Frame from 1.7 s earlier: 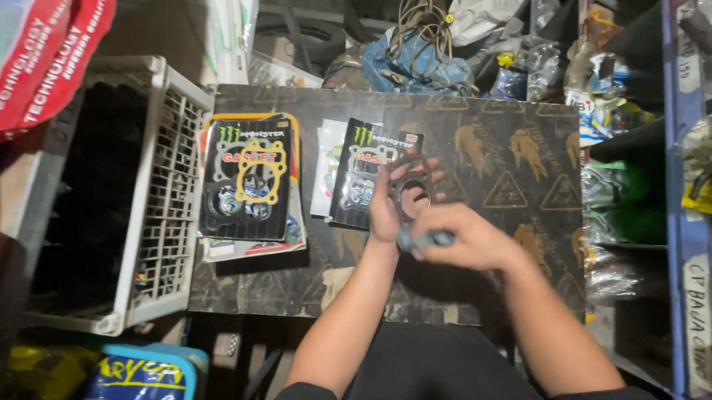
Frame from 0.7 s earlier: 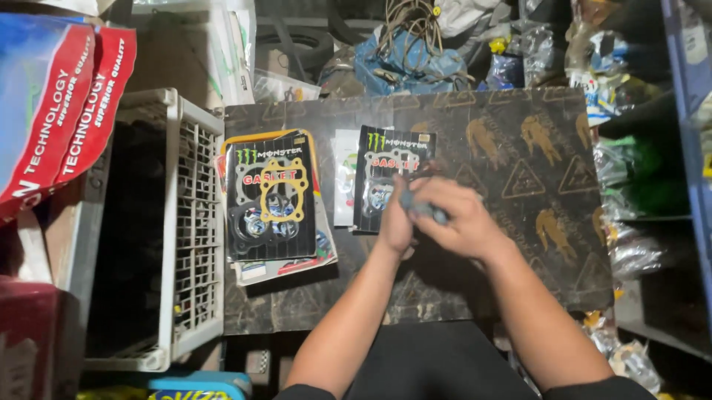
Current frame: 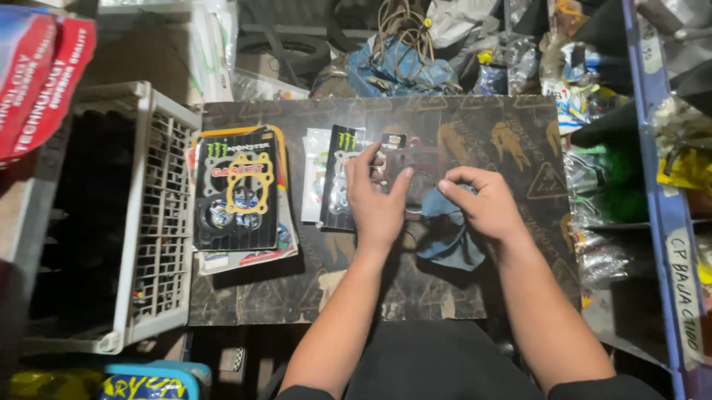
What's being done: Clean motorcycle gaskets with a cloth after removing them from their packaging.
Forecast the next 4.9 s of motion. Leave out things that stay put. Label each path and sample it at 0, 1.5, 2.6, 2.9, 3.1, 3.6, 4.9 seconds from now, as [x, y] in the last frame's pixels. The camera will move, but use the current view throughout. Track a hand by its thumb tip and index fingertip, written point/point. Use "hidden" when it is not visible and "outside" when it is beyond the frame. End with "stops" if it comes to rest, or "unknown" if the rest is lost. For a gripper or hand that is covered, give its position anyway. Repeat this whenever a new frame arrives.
dark brown gasket: [417, 173] [242, 198] stops
blue-grey cloth: [448, 228] [401, 225] [458, 176] [396, 179] [392, 179] [409, 139] [434, 162]
black Monster gasket package: [350, 178] [350, 178] [412, 196] [416, 191] [406, 188] [400, 200] [460, 194]
left hand: [413, 171]/[379, 143] [367, 189]/[345, 165] [400, 211]/[396, 186] [408, 212]/[402, 187] [397, 207]/[389, 185] [386, 212]/[378, 175] [436, 206]/[433, 175]
right hand: [444, 188]/[443, 190] [397, 189]/[400, 180] [509, 159]/[500, 135] [408, 196]/[407, 174] [414, 214]/[400, 187] [395, 153]/[402, 135] [445, 169]/[445, 154]

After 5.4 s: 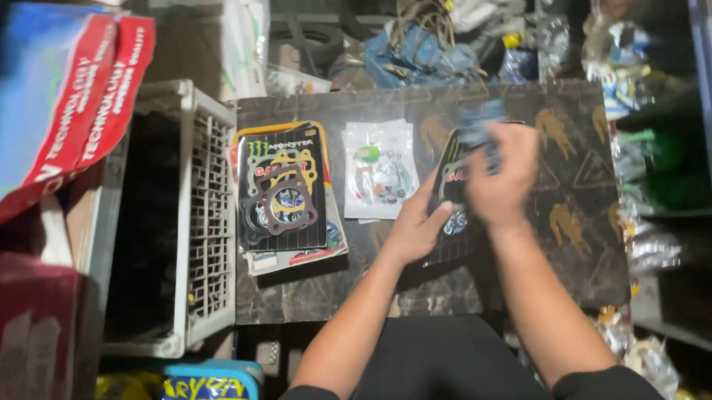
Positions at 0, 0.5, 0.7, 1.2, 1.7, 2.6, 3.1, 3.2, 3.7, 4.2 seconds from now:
blue-grey cloth: [481, 131] [486, 159] [495, 160] [552, 130] [473, 184] [531, 169] [447, 185] [476, 155] [450, 191] [500, 188]
black Monster gasket package: [467, 194] [493, 193] [525, 193] [543, 207] [468, 185] [528, 187] [454, 172] [446, 177] [450, 178] [488, 186]
left hand: [448, 204]/[447, 165] [465, 204]/[466, 167] [491, 208]/[508, 199] [523, 218]/[519, 177] [438, 200]/[438, 172] [503, 196]/[504, 170] [423, 177]/[432, 164] [416, 179]/[426, 168] [420, 181]/[412, 165] [454, 187]/[453, 172]
right hand: [474, 145]/[479, 127] [507, 154]/[499, 154] [489, 178]/[489, 170] [553, 141]/[553, 136] [472, 196]/[477, 194] [527, 215]/[529, 163] [444, 217]/[446, 184] [463, 174]/[475, 151] [447, 216]/[452, 178] [494, 202]/[502, 188]

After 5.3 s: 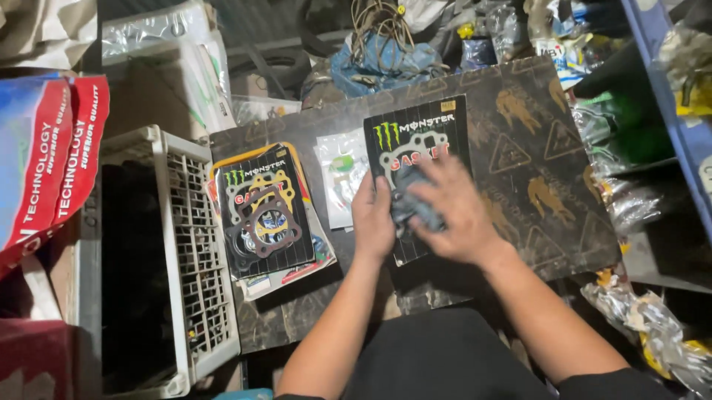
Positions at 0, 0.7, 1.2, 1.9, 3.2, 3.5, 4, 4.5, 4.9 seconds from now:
blue-grey cloth: [414, 198] [461, 183] [428, 199] [426, 195] [412, 197] [443, 183] [470, 193] [436, 188] [451, 184]
black Monster gasket package: [419, 178] [462, 172] [429, 174] [445, 178] [410, 173] [446, 168] [469, 167] [418, 173] [422, 167]
left hand: [381, 179]/[393, 167] [425, 177]/[431, 160] [390, 182]/[392, 164] [401, 183]/[409, 167] [369, 184]/[375, 170] [411, 171]/[414, 155] [435, 179]/[435, 161] [378, 182]/[388, 163] [378, 181]/[388, 167]
right hand: [405, 220]/[407, 185] [456, 216]/[450, 170] [441, 216]/[429, 193] [432, 212]/[428, 202] [417, 218]/[414, 203] [435, 207]/[444, 172] [484, 215]/[476, 204] [437, 209]/[435, 196] [449, 201]/[451, 187]

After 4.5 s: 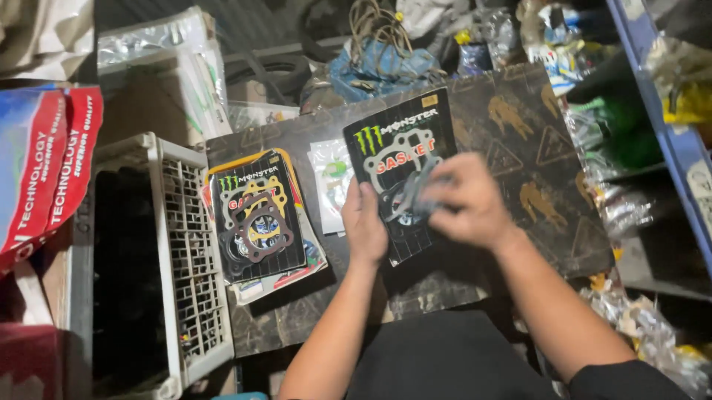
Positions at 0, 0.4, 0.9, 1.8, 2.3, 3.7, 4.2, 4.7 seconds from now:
blue-grey cloth: [423, 191] [437, 187] [494, 167] [394, 198] [468, 156] [434, 153] [462, 164] [458, 159]
black Monster gasket package: [405, 176] [409, 170] [468, 164] [398, 172] [443, 169] [412, 191] [442, 173] [426, 174]
left hand: [364, 185]/[376, 166] [365, 183]/[376, 170] [430, 176]/[438, 158] [356, 180]/[373, 171] [402, 173]/[416, 163] [375, 187]/[388, 172] [404, 185]/[405, 167] [384, 183]/[393, 168]
right hand: [424, 212]/[421, 199] [436, 204]/[437, 191] [486, 178]/[491, 169] [394, 231]/[393, 212] [469, 168]/[467, 157] [427, 173]/[432, 159] [449, 169]/[448, 144] [449, 180]/[453, 156]

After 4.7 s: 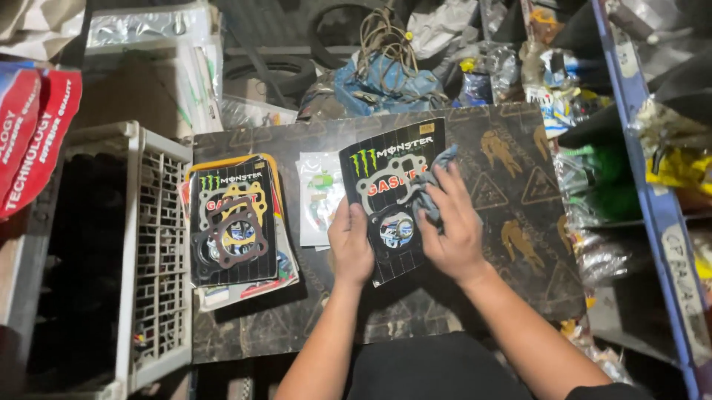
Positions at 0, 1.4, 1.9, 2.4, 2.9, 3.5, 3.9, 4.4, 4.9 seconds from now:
blue-grey cloth: [431, 189] [451, 229] [402, 219] [412, 198] [428, 221] [426, 198] [417, 200] [442, 195] [417, 223]
black Monster gasket package: [398, 200] [460, 193] [395, 204] [398, 214] [430, 197] [410, 217] [402, 215] [432, 211] [425, 208]
left hand: [354, 204]/[368, 189] [417, 201]/[427, 182] [347, 202]/[362, 186] [353, 207]/[370, 196] [391, 206]/[404, 189] [365, 217]/[382, 201] [359, 208]/[377, 197] [390, 211]/[399, 195] [380, 213]/[391, 196]
right hand: [419, 209]/[426, 185] [450, 278]/[436, 241] [402, 252]/[395, 217] [400, 215]/[404, 183] [425, 273]/[409, 233] [414, 213]/[424, 183] [398, 216]/[411, 184] [420, 223]/[430, 180] [410, 265]/[400, 229]

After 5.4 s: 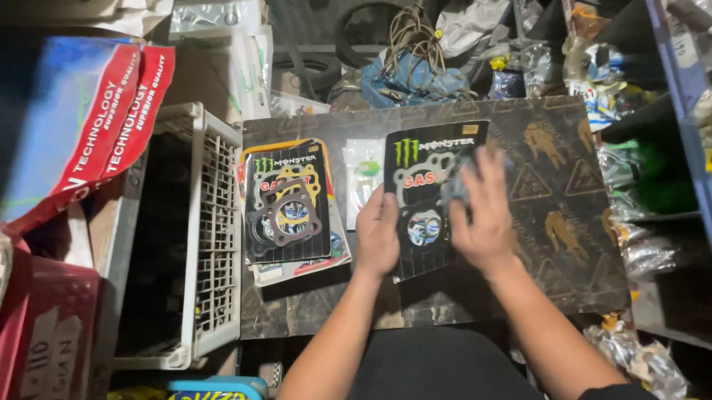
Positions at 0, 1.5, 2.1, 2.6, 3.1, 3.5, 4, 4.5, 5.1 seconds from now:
blue-grey cloth: [463, 181] [451, 197] [480, 200] [479, 194] [477, 169] [496, 196] [500, 195] [488, 162] [466, 205]
black Monster gasket package: [434, 200] [432, 189] [486, 192] [454, 184] [446, 219] [462, 212] [508, 197] [476, 207] [457, 211]
left hand: [388, 196]/[405, 184] [390, 190]/[400, 178] [452, 192]/[456, 178] [418, 193]/[428, 179] [413, 205]/[425, 190] [427, 200]/[438, 188] [473, 198]/[479, 183] [439, 201]/[440, 192] [420, 198]/[434, 192]
right hand: [450, 200]/[459, 167] [436, 226]/[432, 190] [464, 208]/[475, 184] [472, 201]/[482, 183] [457, 169]/[475, 150] [536, 161]/[526, 134] [496, 214]/[487, 180] [495, 179]/[485, 154] [461, 228]/[456, 193]

